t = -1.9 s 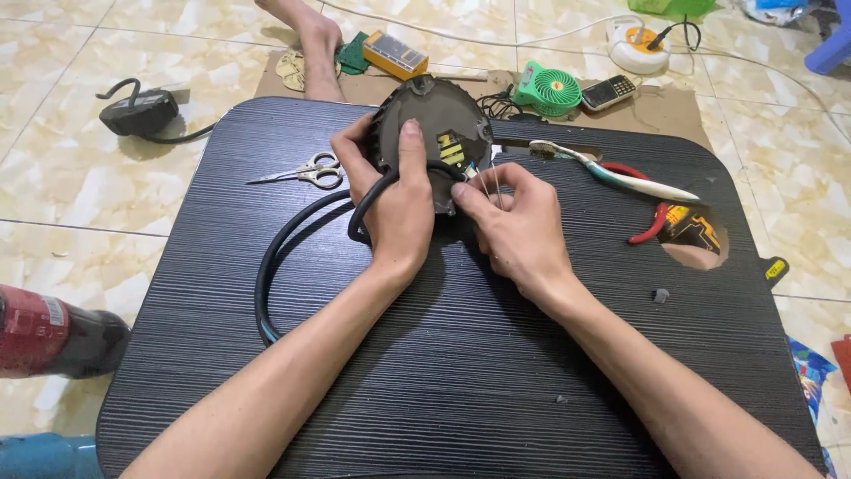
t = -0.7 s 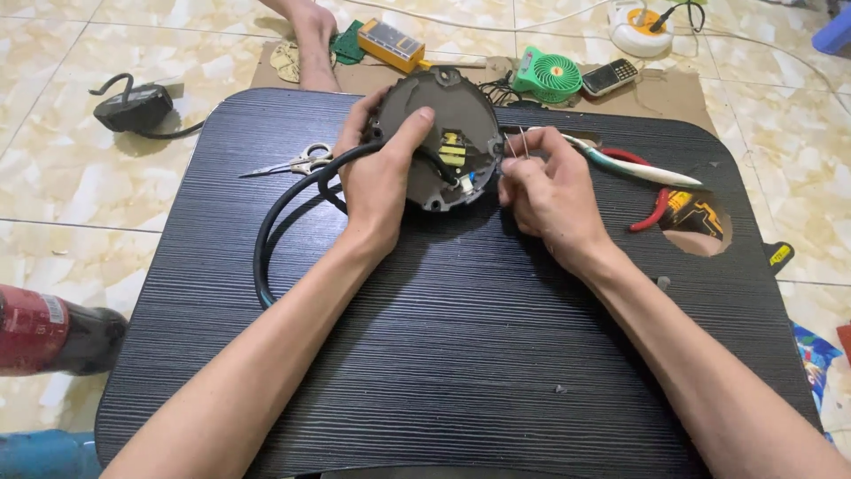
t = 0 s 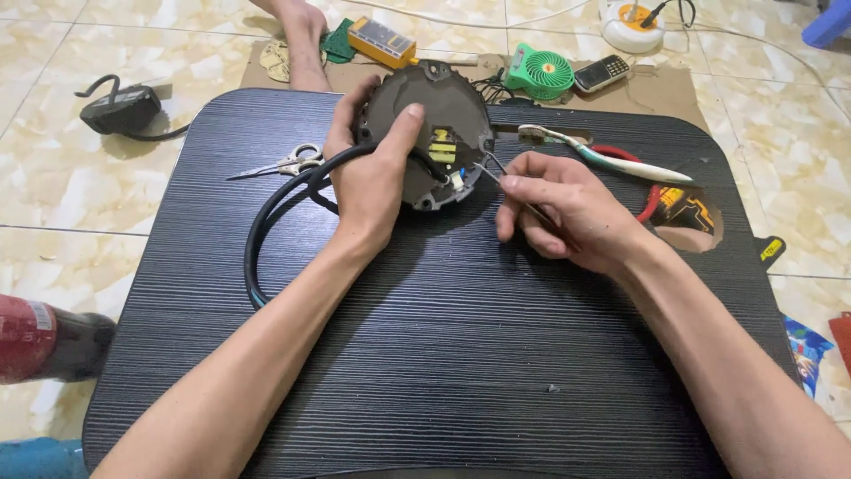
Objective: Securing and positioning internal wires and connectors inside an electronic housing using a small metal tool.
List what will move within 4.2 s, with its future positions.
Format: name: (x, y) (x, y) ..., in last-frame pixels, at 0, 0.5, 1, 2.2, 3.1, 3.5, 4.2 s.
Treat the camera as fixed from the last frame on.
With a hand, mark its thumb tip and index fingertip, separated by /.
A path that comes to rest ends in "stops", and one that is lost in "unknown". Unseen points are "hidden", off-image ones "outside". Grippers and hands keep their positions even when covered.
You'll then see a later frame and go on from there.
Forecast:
metal tweezers: (521, 196) (500, 203) (503, 205) (483, 188) (488, 185) (485, 193) (485, 185)
left hand: (415, 117)/(377, 79) (424, 119)/(390, 92) (416, 114)/(387, 78) (406, 111)/(369, 88) (413, 115)/(381, 89) (403, 111)/(371, 91) (406, 112)/(372, 90)
right hand: (510, 179)/(509, 189) (480, 183)/(491, 205) (481, 195)/(499, 210) (469, 193)/(481, 201) (482, 192)/(495, 200) stops

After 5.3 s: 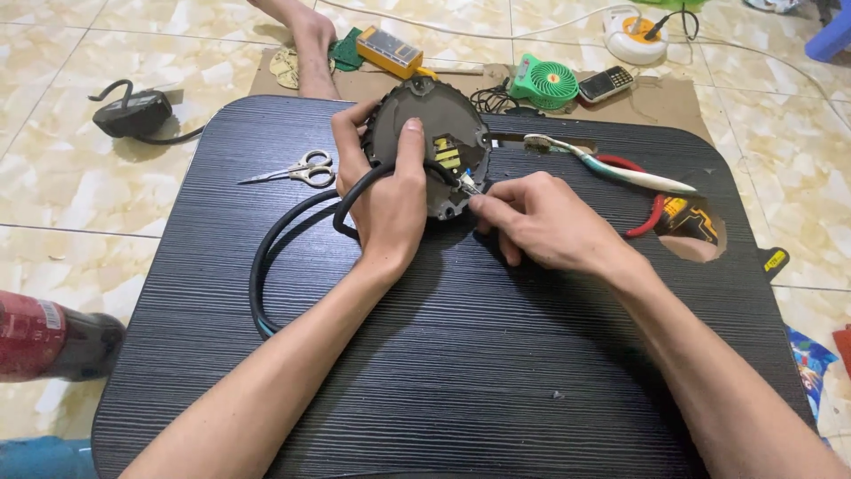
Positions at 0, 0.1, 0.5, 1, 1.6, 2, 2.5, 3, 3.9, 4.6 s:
metal tweezers: (484, 198) (482, 198) (490, 182) (502, 169) (488, 192) (488, 191) (487, 191) (486, 190) (500, 220) (476, 193)
right hand: (480, 201)/(483, 233) (482, 201)/(483, 237) (493, 182)/(488, 226) (497, 176)/(493, 210) (488, 200)/(489, 227) (485, 202)/(481, 231) (486, 200)/(487, 225) (481, 196)/(482, 222) (475, 202)/(484, 220) (464, 198)/(480, 205)

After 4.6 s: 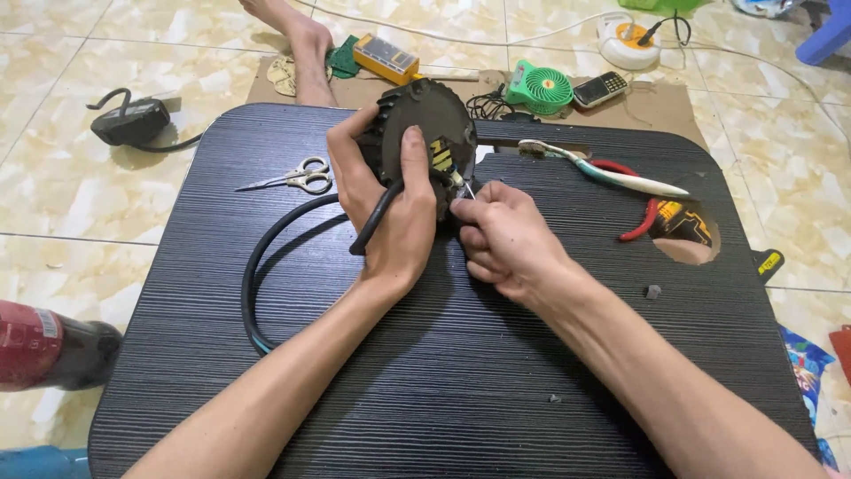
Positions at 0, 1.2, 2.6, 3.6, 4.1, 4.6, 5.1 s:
metal tweezers: (472, 198) (482, 195) (508, 220) (476, 198) (473, 200) stops
left hand: (412, 136)/(378, 114) (397, 134)/(363, 117) (428, 143)/(390, 108) (425, 132)/(373, 105) (418, 130)/(365, 107) stops
right hand: (460, 203)/(476, 210) (450, 198)/(459, 188) (489, 208)/(488, 218) (459, 199)/(472, 200) (470, 203)/(469, 201) (472, 205)/(476, 207) (474, 210)/(477, 206)

